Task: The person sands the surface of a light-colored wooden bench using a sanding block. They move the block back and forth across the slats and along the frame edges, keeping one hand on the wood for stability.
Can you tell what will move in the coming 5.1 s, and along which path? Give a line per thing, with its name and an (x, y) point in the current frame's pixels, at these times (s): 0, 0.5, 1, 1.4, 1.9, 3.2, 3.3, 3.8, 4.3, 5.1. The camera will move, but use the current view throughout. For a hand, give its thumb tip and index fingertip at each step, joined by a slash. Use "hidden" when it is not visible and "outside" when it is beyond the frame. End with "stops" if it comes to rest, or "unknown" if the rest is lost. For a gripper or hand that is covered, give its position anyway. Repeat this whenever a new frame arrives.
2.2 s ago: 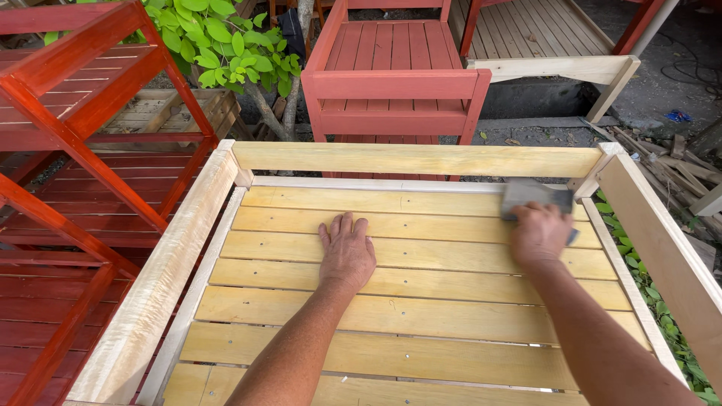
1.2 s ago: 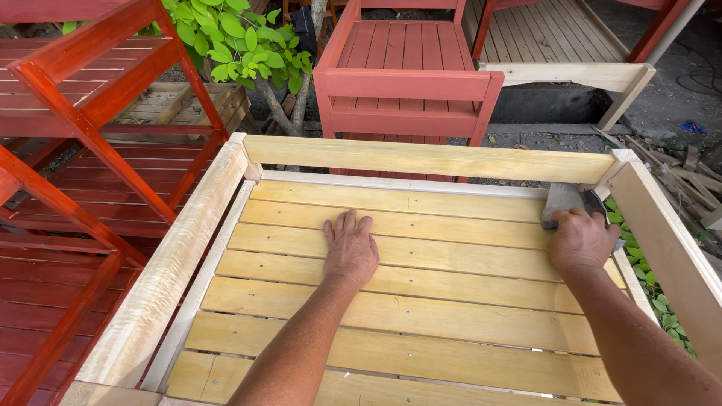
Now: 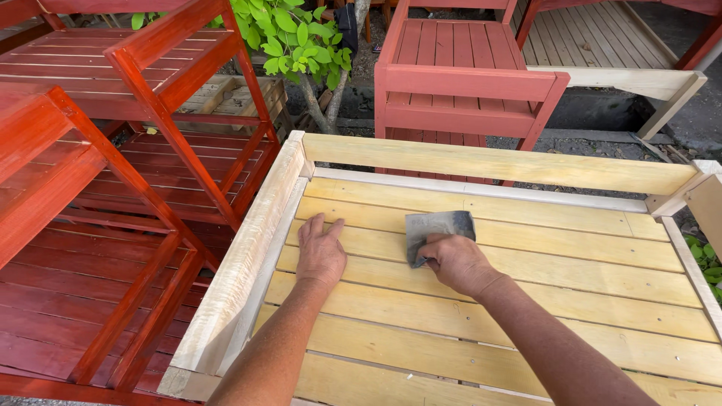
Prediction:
gray folded sandpaper: (439, 232) (411, 235) (358, 226) (325, 220) (438, 240) (615, 257) (541, 239) (529, 143) (546, 145) (432, 134)
left hand: (335, 242)/(340, 222) (319, 248)/(323, 235) (301, 240)/(295, 218) (299, 238)/(294, 215) (385, 248)/(384, 229) (393, 220)/(380, 205) (395, 221)/(382, 205) (404, 225)/(385, 203) (382, 214)/(369, 190) (380, 211)/(359, 182)
right hand: (429, 263)/(421, 260) (397, 261)/(391, 261) (342, 253)/(334, 251) (295, 246)/(301, 241) (431, 267)/(412, 260) (583, 275)/(587, 254) (527, 261)/(522, 241) (494, 170)/(502, 142) (522, 161)/(524, 146) (411, 144)/(411, 138)

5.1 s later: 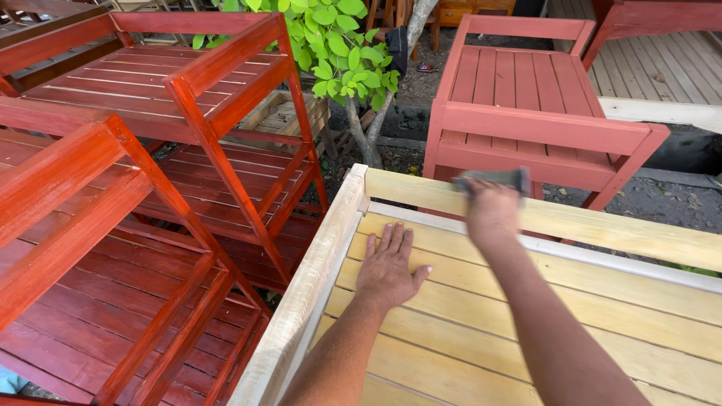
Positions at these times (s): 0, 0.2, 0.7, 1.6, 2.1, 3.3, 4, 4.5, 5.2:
gray folded sandpaper: (493, 183) (398, 169) (399, 167) (392, 163) (441, 171) (383, 161) (433, 173) (402, 170) (435, 209)
left hand: (429, 267)/(407, 229) (428, 266)/(409, 229) (431, 270)/(409, 229) (371, 214)/(351, 180) (363, 207)/(349, 178) (366, 197)/(360, 186) (366, 196)/(354, 179) (366, 192)/(356, 179) (374, 184)/(364, 160)
right hand: (468, 192)/(468, 184) (377, 185)/(375, 167) (383, 180)/(382, 170) (376, 176)/(382, 170) (425, 187)/(429, 185) (373, 187)/(361, 163) (436, 209)/(412, 180) (409, 200)/(382, 177) (437, 228)/(415, 208)

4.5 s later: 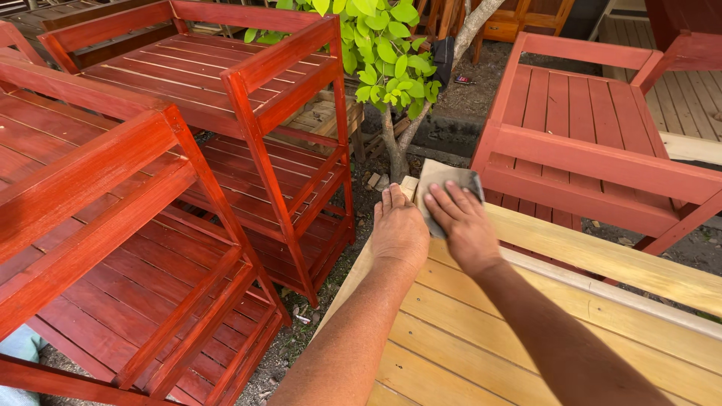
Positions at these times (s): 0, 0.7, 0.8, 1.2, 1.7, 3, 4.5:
gray folded sandpaper: (449, 192) (479, 235) (470, 229) (476, 238) (475, 238) (574, 271) (660, 260)
left hand: (410, 210)/(400, 195) (419, 203)/(410, 176) (423, 202)/(411, 178) (425, 198)/(411, 179) (426, 198)/(411, 180) (428, 201)/(411, 179) (494, 215)/(495, 198)
right hand: (452, 223)/(428, 196) (479, 256)/(457, 232) (468, 253)/(444, 228) (473, 259)/(449, 236) (473, 258)/(450, 231) (569, 292)/(544, 266) (618, 277)/(620, 244)

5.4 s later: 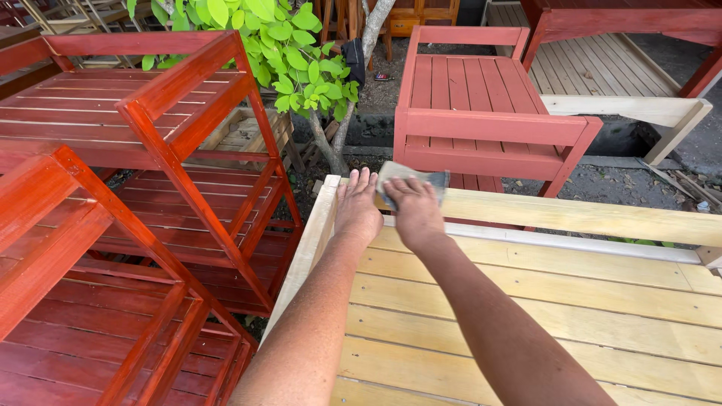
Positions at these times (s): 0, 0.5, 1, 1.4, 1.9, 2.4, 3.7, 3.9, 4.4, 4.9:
gray folded sandpaper: (412, 185) (565, 197) (685, 211) (618, 201) (602, 202) (579, 199) (575, 198) (702, 212) (554, 195) (523, 194)
left hand: (367, 215)/(372, 175) (388, 207)/(392, 169) (440, 218)/(444, 180) (483, 228)/(493, 185) (479, 231)/(490, 187) (479, 231)/(491, 187) (475, 232)/(499, 189) (476, 231)/(502, 188) (466, 226)/(495, 189) (424, 228)/(447, 183)
right hand: (408, 208)/(395, 183) (548, 203)/(546, 191) (657, 217)/(655, 197) (608, 218)/(595, 199) (596, 226)/(585, 202) (567, 229)/(558, 199) (564, 225)/(552, 200) (677, 234)/(672, 202) (557, 221)/(541, 194) (515, 218)/(501, 190)

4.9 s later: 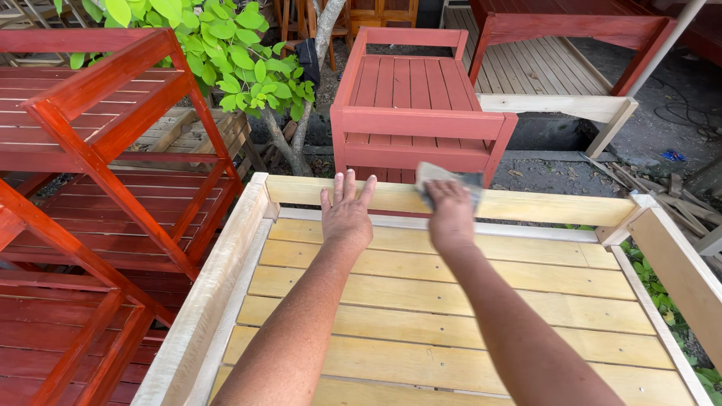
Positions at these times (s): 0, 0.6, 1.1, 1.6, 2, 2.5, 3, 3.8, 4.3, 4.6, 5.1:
gray folded sandpaper: (449, 186) (441, 184) (471, 187) (486, 187) (418, 181) (562, 209) (477, 212) (448, 205) (543, 212) (525, 213) (535, 214)
left hand: (353, 221)/(375, 177) (327, 223)/(348, 174) (324, 221)/(349, 175) (324, 219)/(351, 175) (321, 220)/(349, 176) (323, 222)/(351, 176) (324, 221)/(349, 176) (325, 219)/(348, 175) (333, 219)/(351, 173) (387, 221)/(400, 178) (404, 225)/(424, 183)
right hand: (443, 209)/(430, 183) (432, 212)/(421, 184) (454, 203)/(447, 179) (477, 208)/(471, 181) (420, 218)/(402, 187) (527, 210)/(545, 204) (455, 212)/(461, 214) (418, 212)/(432, 201) (509, 217)/(520, 208) (497, 218)/(511, 207) (508, 222)/(519, 213)

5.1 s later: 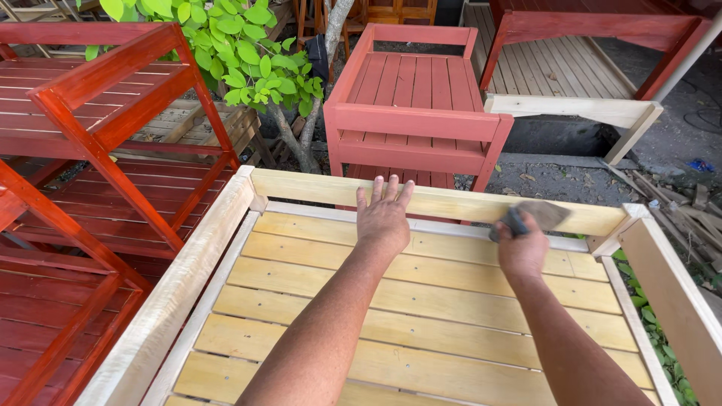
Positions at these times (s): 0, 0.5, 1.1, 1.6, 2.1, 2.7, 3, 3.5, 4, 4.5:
gray folded sandpaper: (530, 219) (545, 218) (525, 217) (514, 216) (517, 217) (536, 226) (524, 220) (518, 219) stops
right hand: (502, 226)/(514, 217) (510, 227)/(524, 219) (499, 224)/(507, 218) (485, 224)/(495, 215) (489, 226)/(500, 220) (509, 227)/(518, 224) (493, 226)/(502, 220) (492, 225)/(499, 221) (492, 226)/(500, 221) (486, 224)/(499, 215)

